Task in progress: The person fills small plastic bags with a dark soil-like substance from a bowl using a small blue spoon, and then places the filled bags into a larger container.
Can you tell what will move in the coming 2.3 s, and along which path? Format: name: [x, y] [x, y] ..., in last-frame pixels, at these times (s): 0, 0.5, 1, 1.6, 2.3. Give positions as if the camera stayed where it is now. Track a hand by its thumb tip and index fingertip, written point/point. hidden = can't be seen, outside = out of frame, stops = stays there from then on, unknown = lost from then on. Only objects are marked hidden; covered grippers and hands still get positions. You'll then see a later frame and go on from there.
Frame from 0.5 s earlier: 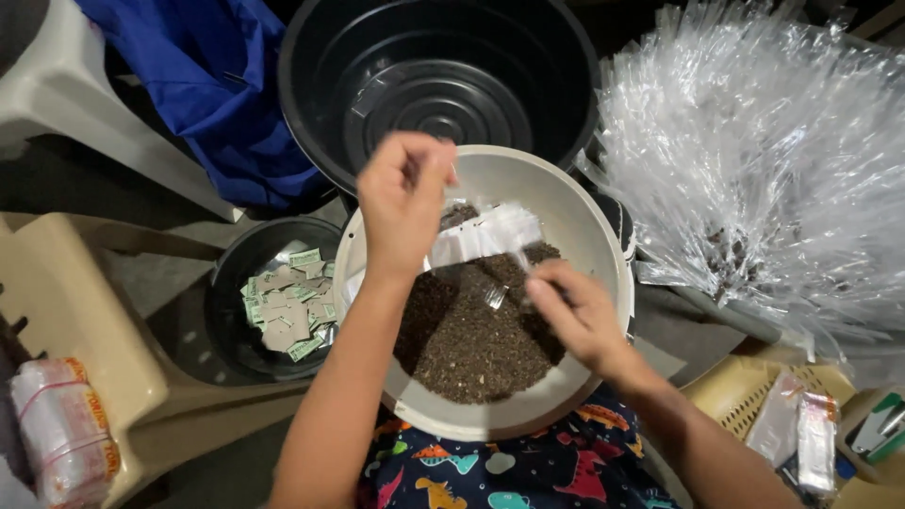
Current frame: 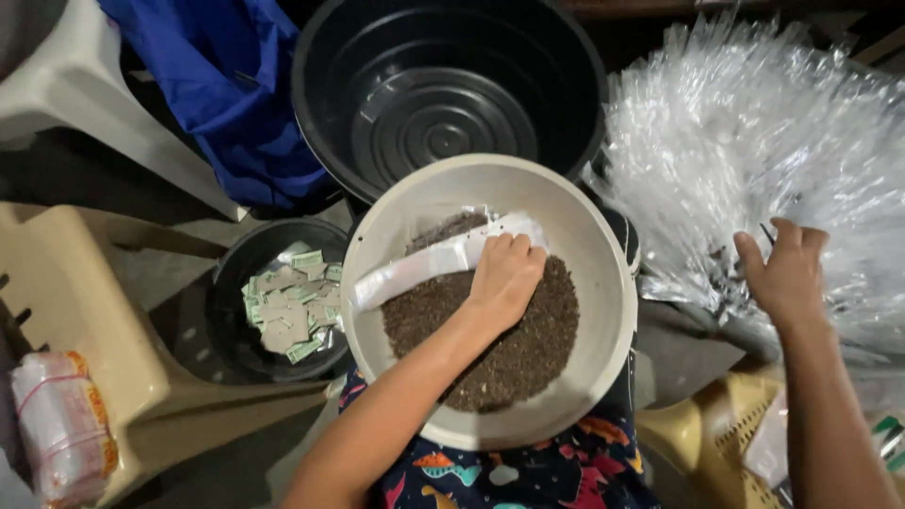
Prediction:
small blue spoon: [768, 235] [541, 253] [508, 285] [485, 300] hidden
small clear plastic bag: hidden [516, 238] [510, 257] [443, 337] [469, 287]
left hand: [518, 262]/[524, 275] [523, 256]/[518, 245] [517, 244]/[518, 243] [456, 297]/[427, 293] [504, 225]/[462, 212]
right hand: [742, 239]/[775, 220] [537, 239]/[532, 236] [510, 270]/[496, 241] [470, 291]/[474, 316] [465, 324]/[461, 324]

